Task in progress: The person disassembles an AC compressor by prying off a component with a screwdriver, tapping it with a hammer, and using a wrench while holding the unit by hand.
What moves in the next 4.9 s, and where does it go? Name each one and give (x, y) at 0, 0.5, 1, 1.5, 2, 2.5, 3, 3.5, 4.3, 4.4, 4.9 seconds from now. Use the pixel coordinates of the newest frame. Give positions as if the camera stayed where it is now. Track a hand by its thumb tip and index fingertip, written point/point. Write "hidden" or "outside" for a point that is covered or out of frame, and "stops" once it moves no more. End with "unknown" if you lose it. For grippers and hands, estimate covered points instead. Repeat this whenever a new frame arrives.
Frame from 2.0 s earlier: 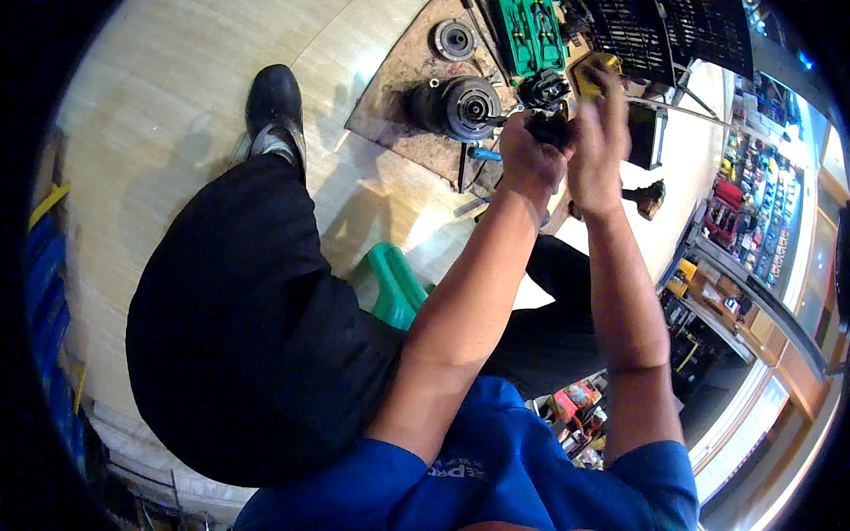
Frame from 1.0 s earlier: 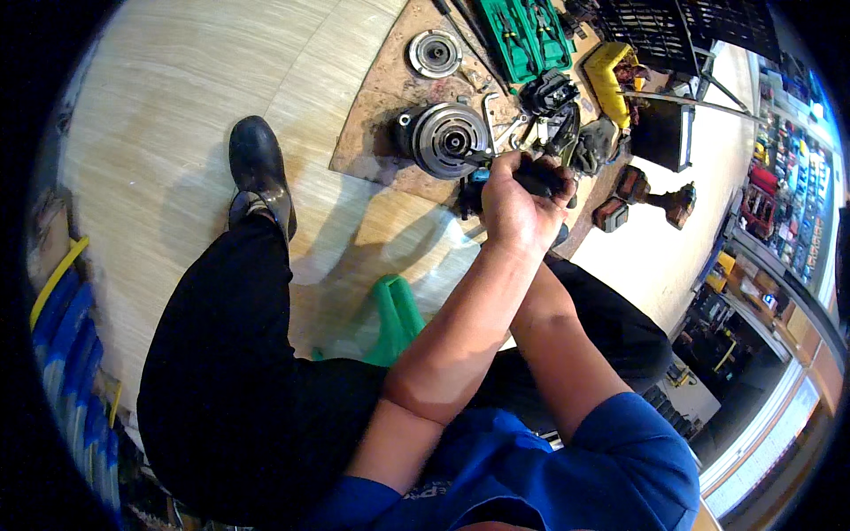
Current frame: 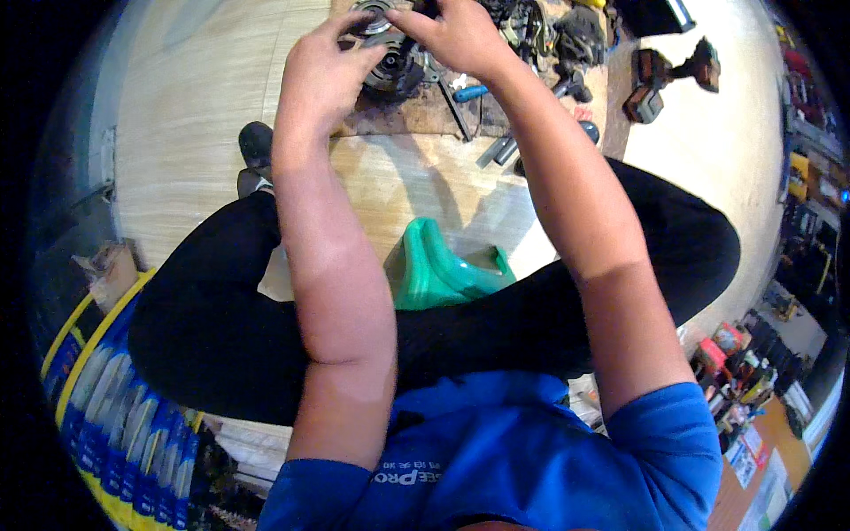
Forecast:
black snap-ring pliers: (379, 29) (382, 36) (400, 24) (394, 29) (393, 29) (388, 31) (382, 37) (386, 39) (379, 37) (379, 38) (388, 35)
left hand: (383, 37)/(364, 24) (402, 40)/(385, 35) (409, 29)/(391, 24) (406, 36)/(390, 35) (402, 35)/(385, 33) (397, 40)/(385, 35) stops
right hand: (393, 12)/(419, 4) outside/(399, 5) outside/(405, 7) outside/(410, 6) (399, 2)/(405, 7) stops

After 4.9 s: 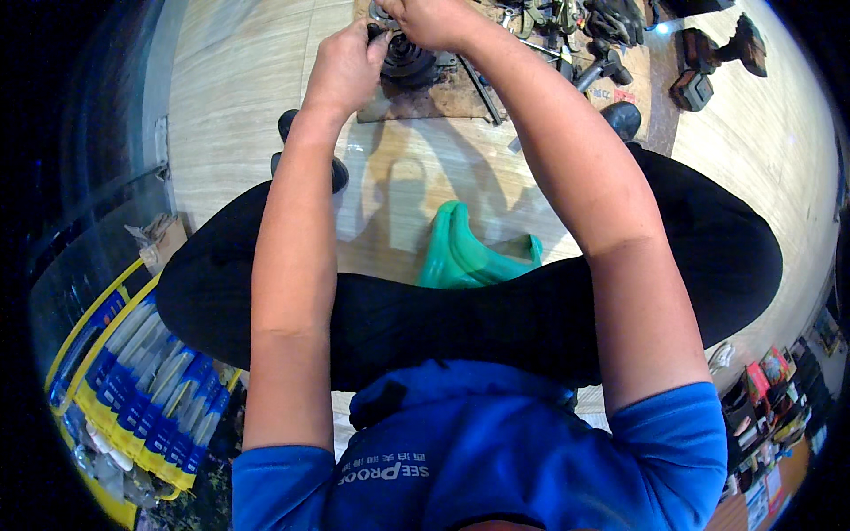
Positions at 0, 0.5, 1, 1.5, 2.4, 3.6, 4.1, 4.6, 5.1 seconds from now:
right hand: outside/(390, 4) (372, 2)/(388, 5) (378, 0)/(392, 4) (375, 3)/(391, 8) (377, 1)/(392, 6) outside/(392, 4) (374, 1)/(391, 7) (373, 2)/(391, 8) (359, 8)/outside

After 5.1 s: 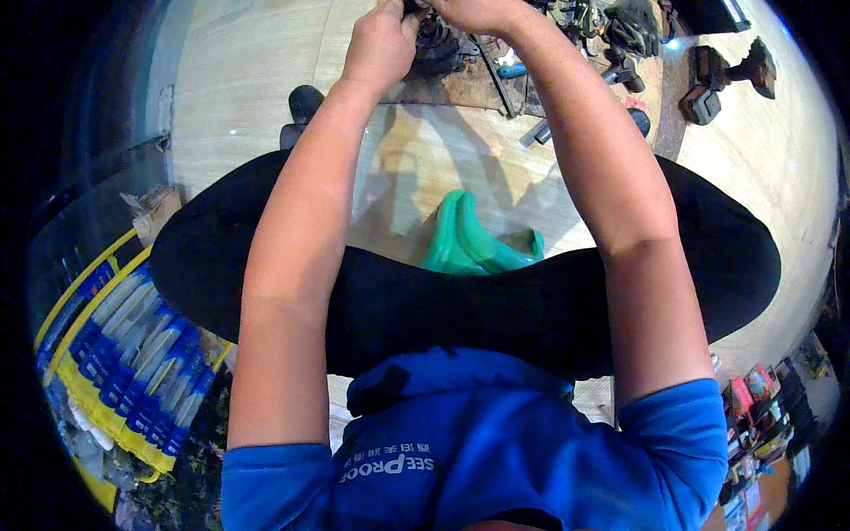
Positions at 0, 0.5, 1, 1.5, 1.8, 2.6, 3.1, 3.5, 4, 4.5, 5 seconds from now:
black snap-ring pliers: (414, 7) (432, 4) (451, 2) (466, 7) (464, 16) (464, 24) (470, 23) (461, 22) (459, 26) (462, 23) (467, 21)
left hand: (411, 14)/(410, 8) (396, 18)/(404, 12) (487, 56)/(518, 62) (446, 28)/(474, 13) (449, 31)/(471, 20) (451, 44)/(476, 26) (456, 45)/(484, 32) (441, 49)/(463, 28) (442, 46)/(462, 29) (445, 47)/(476, 25) (455, 41)/(482, 24)
right hand: outside (384, 2)/outside (426, 1)/outside (442, 11)/outside (453, 19)/outside (437, 46)/outside (459, 19)/outside (438, 37)/(485, 2) (445, 40)/(484, 7) (437, 31)/(480, 0) (442, 30)/outside

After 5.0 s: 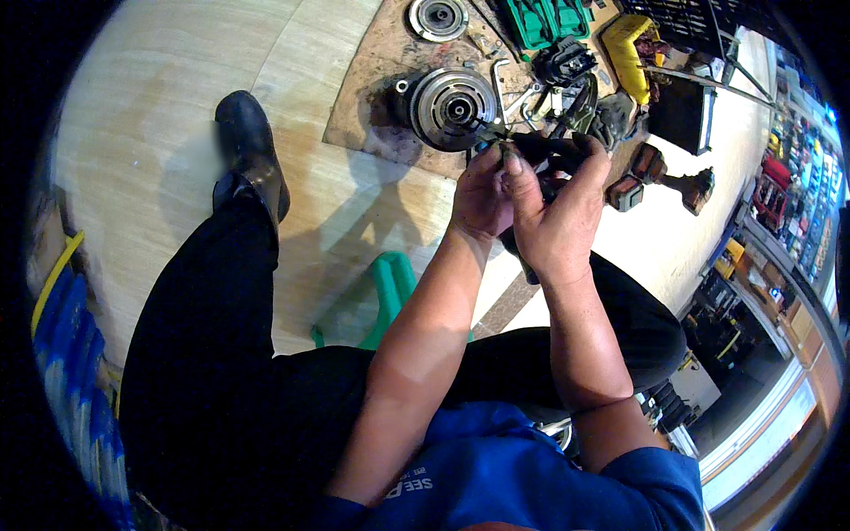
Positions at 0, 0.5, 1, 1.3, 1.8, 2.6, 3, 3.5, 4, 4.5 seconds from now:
left hand: (491, 144)/(526, 137) (498, 143)/(518, 138) (498, 146)/(516, 139) (494, 145)/(512, 138) (491, 146)/(509, 137) (482, 141)/(510, 136) (501, 140)/(519, 138) (498, 141)/(519, 135) (490, 145)/(518, 142) (489, 151)/(515, 150)
right hand: (512, 161)/(579, 136) (523, 154)/(576, 135) (523, 151)/(569, 138) (515, 153)/(561, 141) (522, 146)/(566, 137) (522, 145)/(576, 125) (524, 146)/(584, 120) (532, 145)/(563, 111) (524, 155)/(557, 121) (512, 170)/(575, 131)

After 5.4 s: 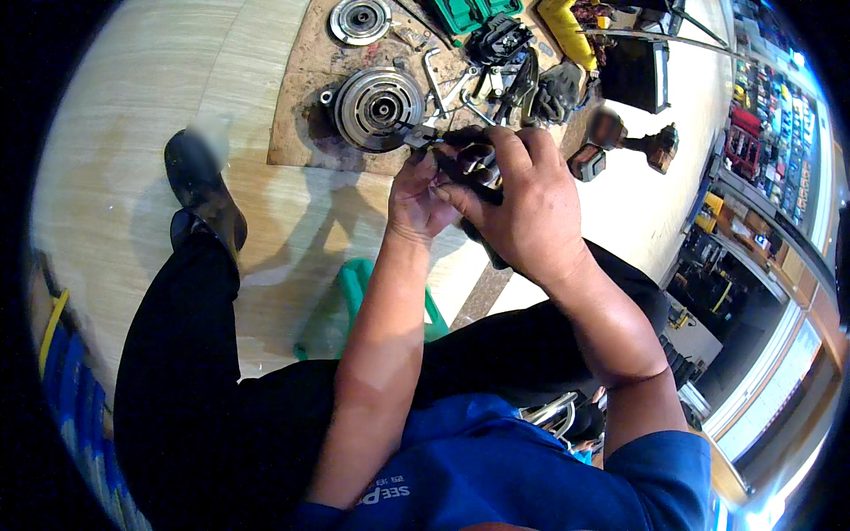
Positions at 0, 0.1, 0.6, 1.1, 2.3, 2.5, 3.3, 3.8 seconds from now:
black snap-ring pliers: (449, 149) (442, 150) (437, 153) (434, 164) (432, 150) stops
left hand: (421, 157)/(453, 145) (417, 158)/(446, 151) (410, 155)/(437, 154) (401, 162)/(437, 153) (395, 156)/(426, 144) (398, 147)/(421, 139) stops
right hand: (454, 196)/(495, 145) (451, 197)/(487, 148) (441, 204)/(485, 140) (432, 210)/(468, 166) (419, 185)/(459, 150) (421, 179)/(466, 148) (431, 186)/(459, 148) (424, 195)/(455, 141)

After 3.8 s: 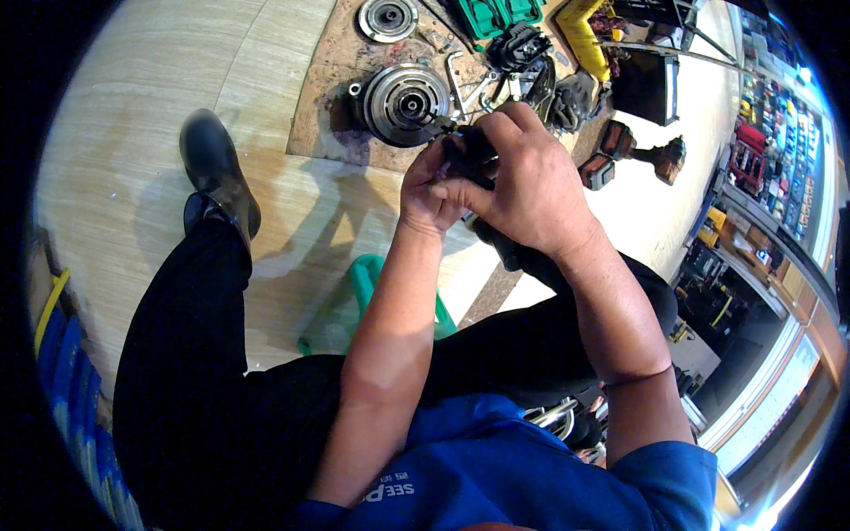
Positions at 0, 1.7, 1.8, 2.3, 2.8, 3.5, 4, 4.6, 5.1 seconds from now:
black snap-ring pliers: (464, 143) (462, 135) (461, 134) (480, 123) stops
left hand: (420, 139)/(456, 133) (429, 131)/(477, 118) (442, 127)/(493, 114) (460, 108)/(502, 96) (461, 109)/(500, 100) (458, 103)/(493, 93) (455, 106)/(497, 99) (452, 101)/(497, 85) (451, 103)/(508, 95)
right hand: (452, 189)/(485, 139) (465, 162)/(502, 128) (466, 158)/(507, 125) (477, 152)/(511, 109) (477, 153)/(512, 118) (460, 148)/(499, 112) (462, 147)/(499, 116) (452, 147)/(503, 119) (468, 152)/(500, 113)

